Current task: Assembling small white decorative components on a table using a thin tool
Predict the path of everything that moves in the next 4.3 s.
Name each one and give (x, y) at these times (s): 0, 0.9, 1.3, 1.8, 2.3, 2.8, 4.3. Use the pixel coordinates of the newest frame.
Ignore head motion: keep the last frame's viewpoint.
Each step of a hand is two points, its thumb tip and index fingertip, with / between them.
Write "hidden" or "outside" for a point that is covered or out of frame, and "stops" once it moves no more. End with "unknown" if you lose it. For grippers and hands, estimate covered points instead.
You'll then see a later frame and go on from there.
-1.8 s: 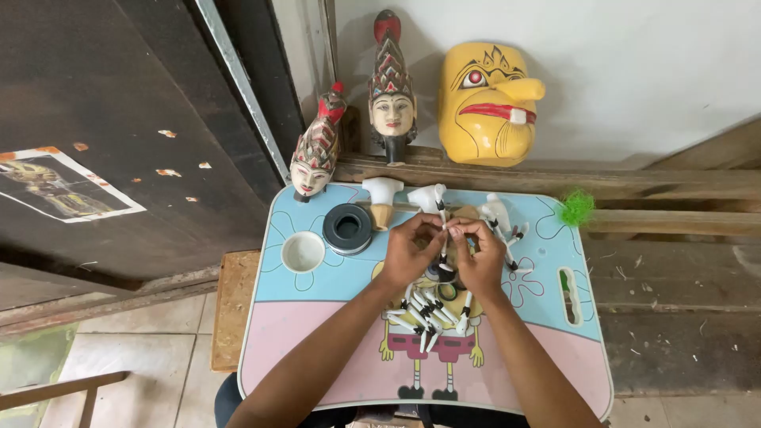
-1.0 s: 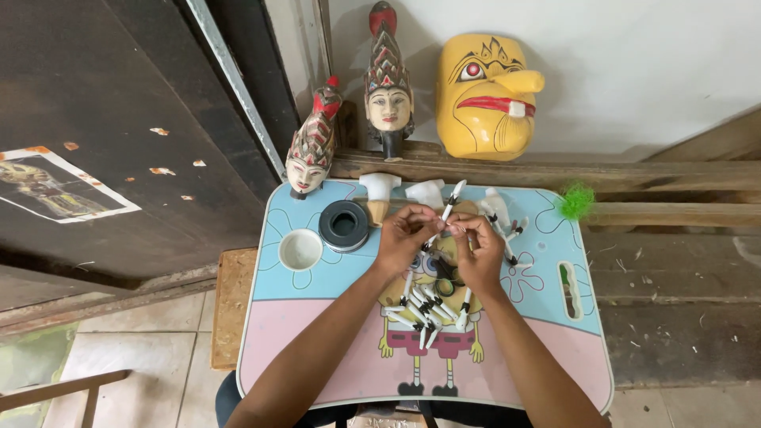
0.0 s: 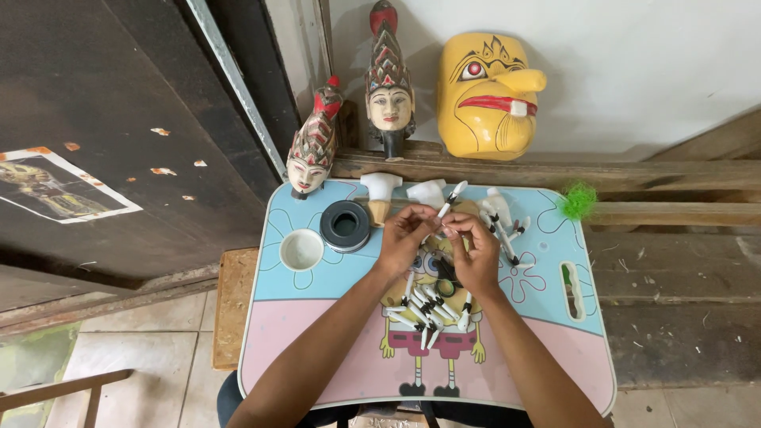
left hand: (441, 219)/(437, 212) (440, 220)/(434, 211) (444, 223)/(440, 221) (446, 232)/(446, 228) (438, 221)/(440, 234) (440, 224)/(443, 234) (444, 227)/(445, 230)

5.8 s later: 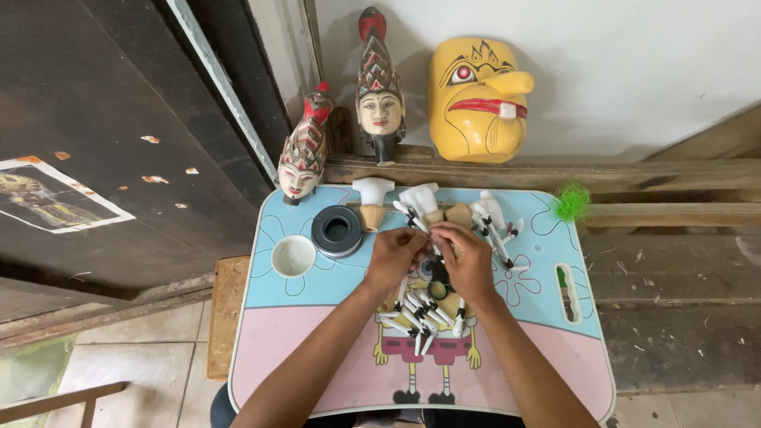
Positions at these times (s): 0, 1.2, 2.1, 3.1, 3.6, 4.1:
white jointed puppet arm with black bands: (427, 233) (429, 228) (432, 233) (435, 241) (436, 242) (441, 249)
right hand: (436, 235)/(430, 231) (434, 235)/(432, 231) (442, 236)/(436, 234) (439, 239)/(436, 233) (440, 239)/(438, 231) (444, 235)/(446, 235)

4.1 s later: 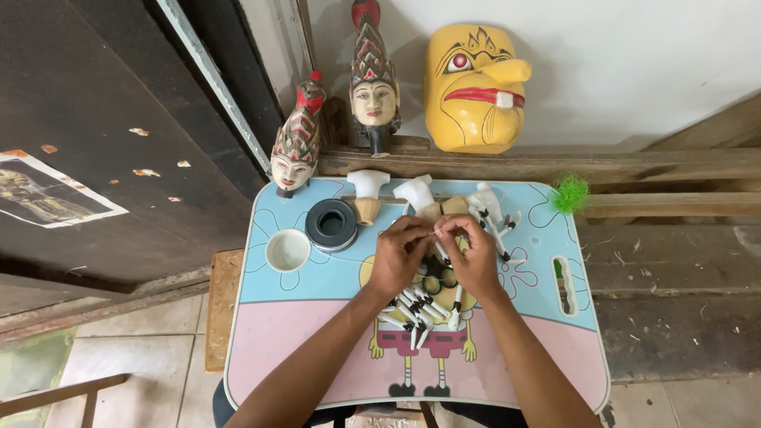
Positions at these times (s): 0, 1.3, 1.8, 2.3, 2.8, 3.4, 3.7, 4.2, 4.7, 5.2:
white jointed puppet arm with black bands: (436, 241) (430, 241) (430, 244) (433, 226) (429, 223) stops
left hand: (433, 235)/(436, 233) (430, 226)/(431, 227) (435, 229)/(433, 229) (433, 228)/(435, 224) (425, 229)/(428, 220) (426, 226)/(426, 215) (428, 225)/(415, 218) (430, 225)/(425, 207) (429, 228)/(427, 213) (427, 228)/(426, 215)
right hand: (439, 227)/(442, 227) (428, 229)/(428, 213) (432, 227)/(438, 225) (437, 224)/(441, 226) (441, 222)/(443, 226) (441, 221)/(445, 226) (440, 220)/(444, 226) (436, 223)/(441, 228) (435, 222)/(441, 225) (430, 223)/(434, 227)

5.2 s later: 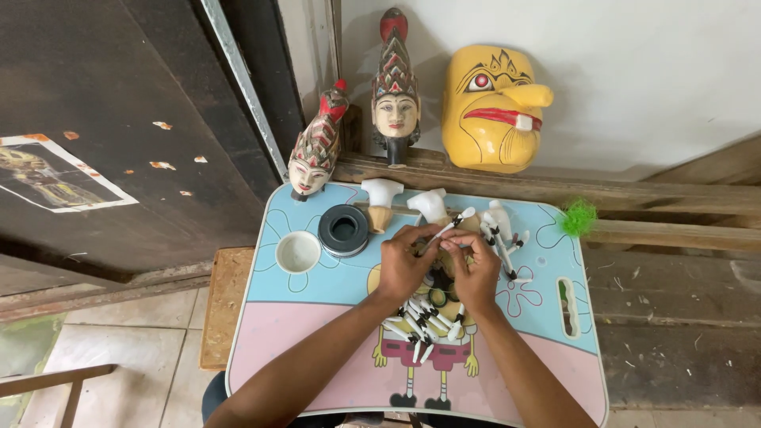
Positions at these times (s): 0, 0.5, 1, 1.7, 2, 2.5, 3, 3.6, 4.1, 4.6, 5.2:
left hand: (439, 241)/(439, 228) (440, 242)/(440, 228) (444, 249)/(440, 257) (439, 240)/(441, 247) (438, 241)/(441, 244) (433, 240)/(435, 241) (436, 241)/(438, 242) stops

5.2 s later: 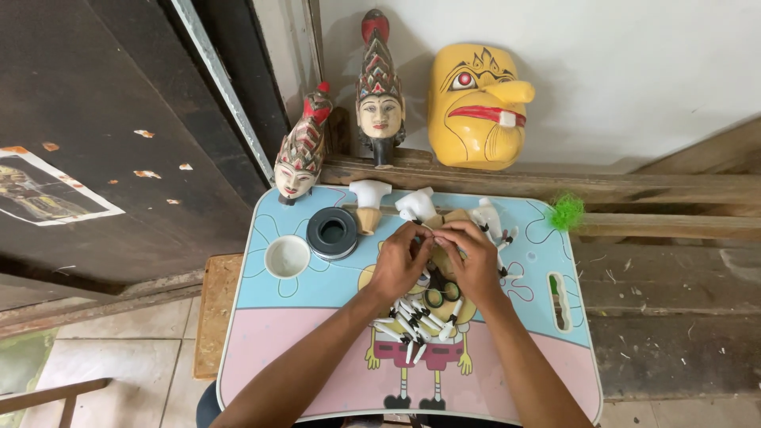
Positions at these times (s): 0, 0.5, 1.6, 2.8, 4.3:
white jointed puppet arm with black bands: (426, 231) (431, 240) (432, 249) stops

